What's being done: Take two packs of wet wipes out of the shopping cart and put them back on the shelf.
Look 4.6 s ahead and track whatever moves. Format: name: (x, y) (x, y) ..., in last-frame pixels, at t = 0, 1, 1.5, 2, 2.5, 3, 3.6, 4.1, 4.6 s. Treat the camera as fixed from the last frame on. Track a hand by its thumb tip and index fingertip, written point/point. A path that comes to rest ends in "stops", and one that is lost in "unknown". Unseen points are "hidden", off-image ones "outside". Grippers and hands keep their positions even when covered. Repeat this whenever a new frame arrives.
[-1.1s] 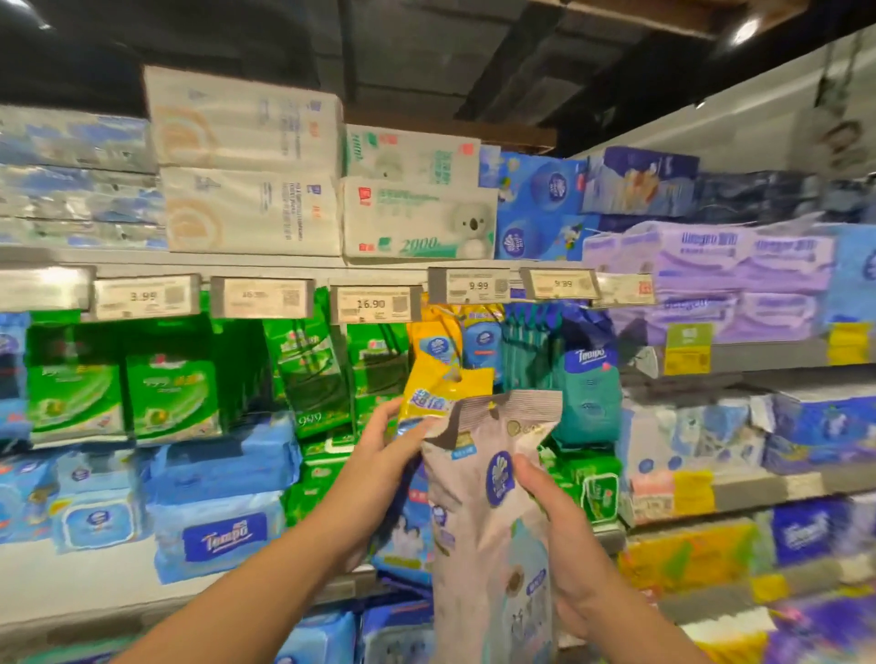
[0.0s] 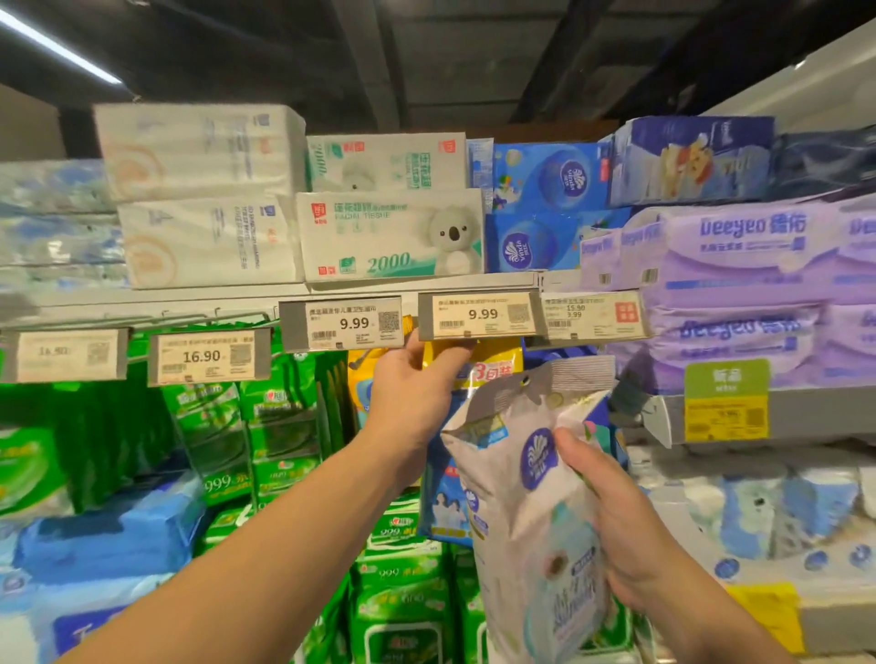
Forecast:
pale pink Vinda wet wipes pack: (531, 527) (542, 567) (543, 576) (543, 584) outside outside outside outside outside
blue and yellow wet wipes pack: (458, 438) hidden hidden (478, 390) (348, 417) hidden hidden hidden hidden
right hand: (548, 447)/(516, 425) (555, 515)/(530, 503) unknown

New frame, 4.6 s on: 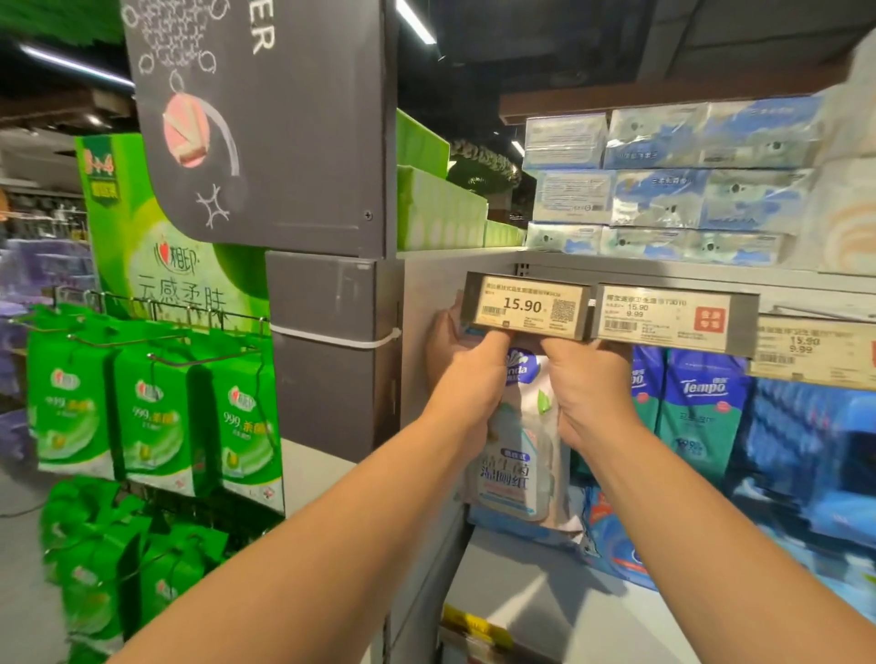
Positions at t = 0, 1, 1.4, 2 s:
left hand: (506, 327)/(514, 338) (517, 326)/(491, 328) (510, 330)/(479, 318) (524, 358)/(488, 338)
right hand: (527, 343)/(532, 341) (528, 342)/(530, 354) (529, 348)/(532, 340) (544, 319)/(547, 328)

